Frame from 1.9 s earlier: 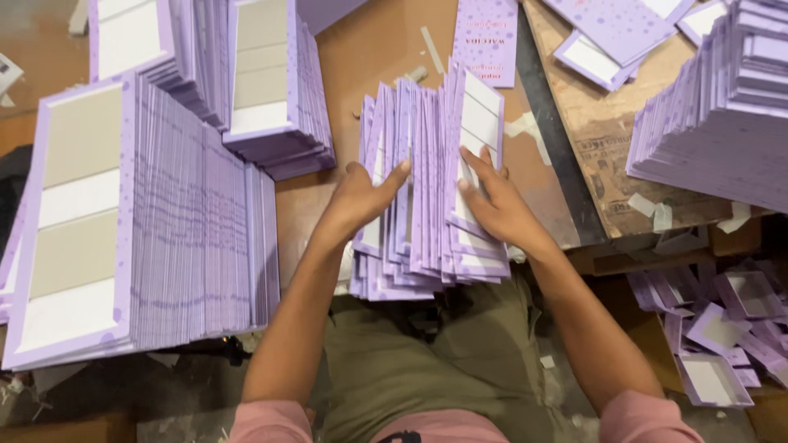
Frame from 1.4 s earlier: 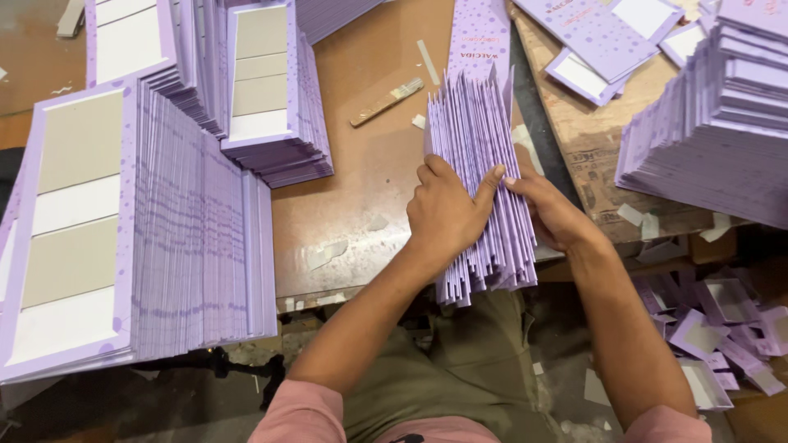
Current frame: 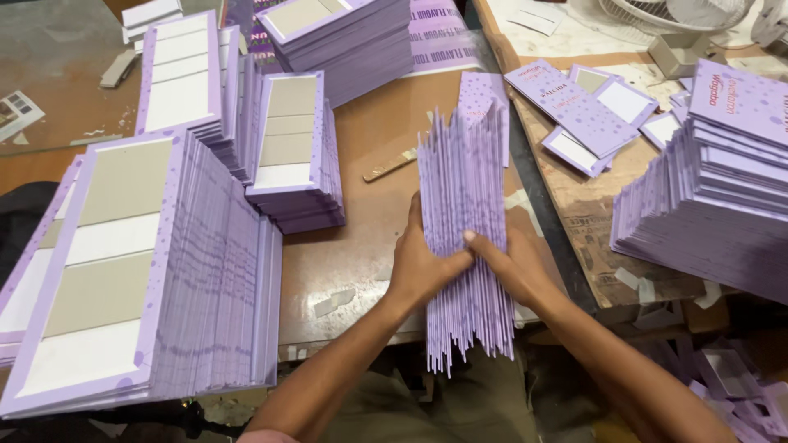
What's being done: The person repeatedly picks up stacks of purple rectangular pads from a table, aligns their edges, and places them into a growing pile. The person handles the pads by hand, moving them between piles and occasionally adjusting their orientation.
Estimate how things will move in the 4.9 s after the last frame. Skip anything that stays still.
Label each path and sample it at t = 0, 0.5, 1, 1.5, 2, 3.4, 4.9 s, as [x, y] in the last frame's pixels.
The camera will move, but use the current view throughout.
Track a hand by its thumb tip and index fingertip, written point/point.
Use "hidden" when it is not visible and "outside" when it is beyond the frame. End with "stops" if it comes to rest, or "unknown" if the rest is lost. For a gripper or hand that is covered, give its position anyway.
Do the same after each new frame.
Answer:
stack of purple pads with white panels: [465, 234] [478, 208] [456, 222] [507, 213] [481, 205] [488, 209] [477, 225]
left hand: [470, 249]/[430, 188] [458, 291]/[405, 223] [407, 302]/[367, 167] [465, 298]/[428, 173] [432, 304]/[406, 171] [432, 294]/[409, 192] [412, 268]/[453, 238]
right hand: [472, 236]/[475, 232] [466, 290]/[471, 272] [488, 283]/[483, 211] [497, 297]/[497, 247] [490, 297]/[478, 256] [463, 291]/[452, 257] [423, 300]/[478, 243]

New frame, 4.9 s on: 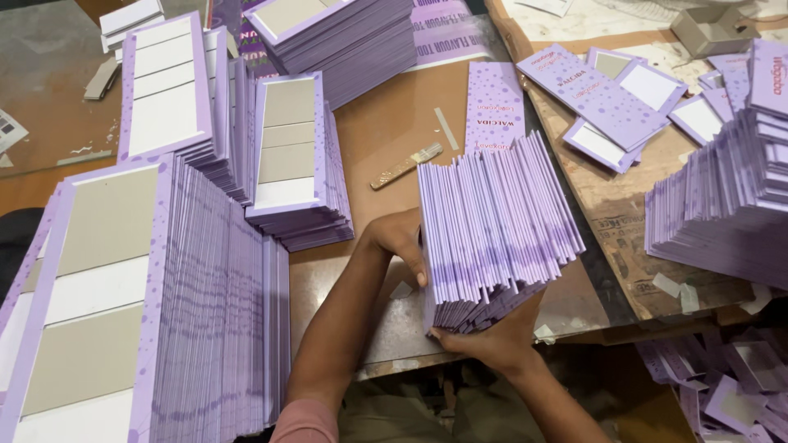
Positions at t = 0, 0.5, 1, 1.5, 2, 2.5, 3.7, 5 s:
stack of purple pads with white panels: [492, 236] [532, 262] [449, 260] [462, 233] [450, 212] [462, 209] [439, 195] [444, 245]
left hand: [421, 285]/[465, 247] [449, 300]/[477, 204] [430, 310]/[437, 273] [442, 308]/[399, 211] [433, 291]/[437, 257] [443, 292]/[444, 241] [421, 265]/[429, 234] [437, 287]/[422, 206]
right hand: [437, 326]/[495, 259] [450, 329]/[468, 295] [467, 319]/[462, 280] [460, 312]/[451, 284] [455, 290]/[455, 247] [466, 286]/[463, 247] [445, 268]/[451, 225] [498, 330]/[502, 311]

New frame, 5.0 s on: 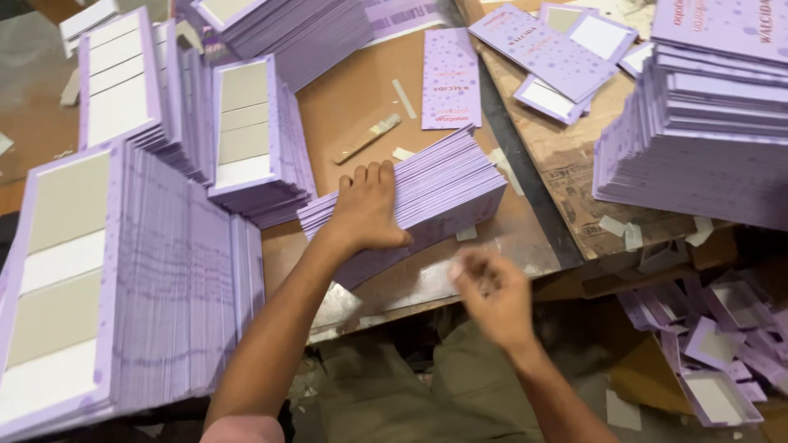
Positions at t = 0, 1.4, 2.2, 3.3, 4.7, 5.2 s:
stack of purple pads with white panels: [406, 203] [406, 209] [408, 212] [398, 207] [388, 209] [380, 207]
left hand: [402, 242]/[384, 170] [417, 244]/[387, 168] [417, 245]/[387, 169] [411, 241]/[385, 164] [254, 244]/[270, 215] [267, 245]/[274, 215]
right hand: [456, 273]/[461, 258] [490, 143]/[450, 143] [498, 125]/[455, 133] [477, 150]/[477, 109] [406, 240]/[369, 164] [403, 241]/[366, 163]

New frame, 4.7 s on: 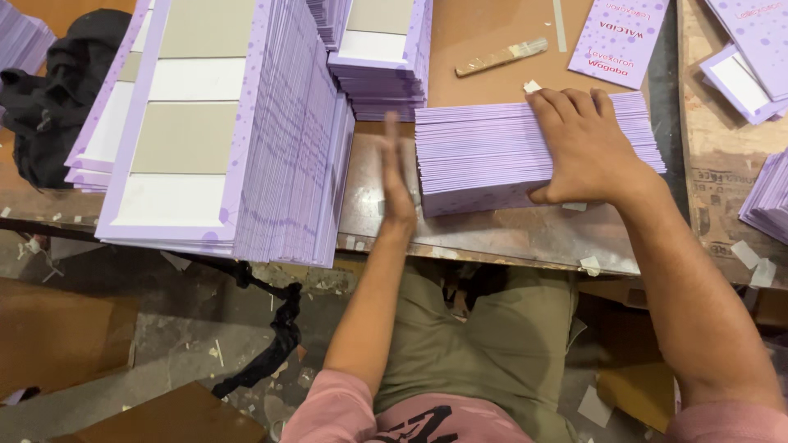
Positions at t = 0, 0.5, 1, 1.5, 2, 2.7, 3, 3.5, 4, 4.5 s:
stack of purple pads with white panels: [532, 156] [530, 152] [530, 154] [535, 154] [546, 152] [582, 215] [593, 230] [576, 249] [574, 259] [573, 322]
left hand: [383, 144]/[391, 113] [394, 150]/[396, 114] [392, 146]/[396, 107] [414, 186]/[403, 111] [467, 207]/[422, 104] [477, 247]/[491, 265] [505, 279]/[523, 308] [504, 320]/[522, 337] [527, 217]/[535, 234] [563, 309]/[557, 221]
right hand: [535, 197]/[536, 95] [533, 197]/[535, 93] [528, 201]/[534, 96] [527, 199]/[535, 101] [533, 201]/[544, 99] [568, 256]/[601, 234] [585, 301]/[666, 291] [574, 265]/[565, 248] [573, 281]/[566, 252] [564, 358]/[569, 296]

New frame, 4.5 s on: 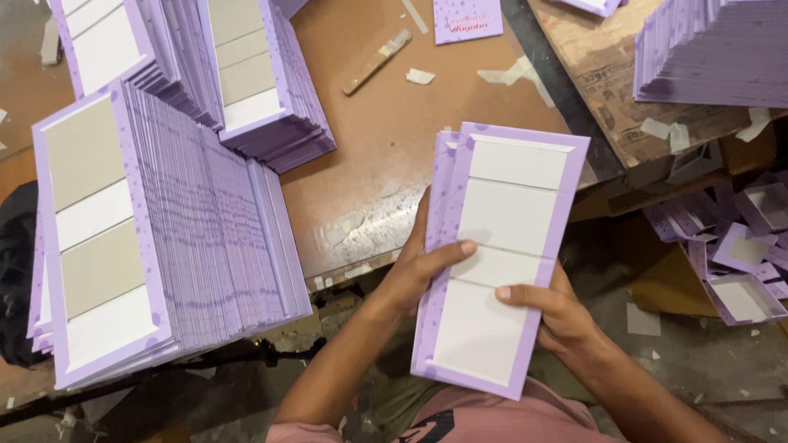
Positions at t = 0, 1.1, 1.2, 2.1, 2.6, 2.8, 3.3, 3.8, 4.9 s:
stack of purple pads with white panels: [499, 256] [441, 119] [441, 118] [453, 128] [453, 120] [447, 122] [443, 118] [448, 112] [449, 75]
left hand: [469, 251]/[446, 179] [437, 199]/[412, 138] [436, 197]/[415, 139] [440, 212]/[412, 141] [434, 214]/[387, 129] [433, 211]/[387, 130] [433, 211]/[427, 166] [438, 205]/[405, 129] [443, 204]/[386, 128]
right hand: [505, 291]/[496, 235] [458, 188]/[452, 139] [458, 187]/[452, 141] [464, 205]/[456, 180] [459, 204]/[456, 177] [462, 202]/[456, 162] [456, 195]/[455, 161] [464, 170]/[464, 96] [474, 88]/[463, 12]

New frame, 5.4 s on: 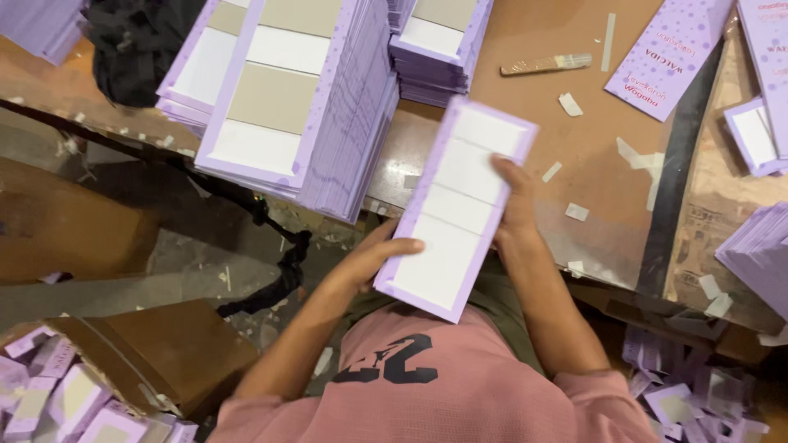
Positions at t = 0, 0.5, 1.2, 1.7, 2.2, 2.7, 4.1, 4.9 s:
stack of purple pads with white panels: [458, 209] [414, 189] [407, 176] [398, 177] [400, 165] [399, 162] [401, 156] [402, 145]
left hand: [418, 246]/[415, 222] [337, 252]/[371, 242] [330, 237]/[362, 213] [329, 222]/[348, 188] [323, 220]/[362, 180] [325, 207]/[364, 174] [329, 220]/[356, 184] [365, 200]/[377, 190]
right hand: [495, 161]/[476, 151] [439, 132]/[421, 134] [427, 163]/[435, 136] [421, 157]/[432, 137] [422, 158]/[446, 135] stops

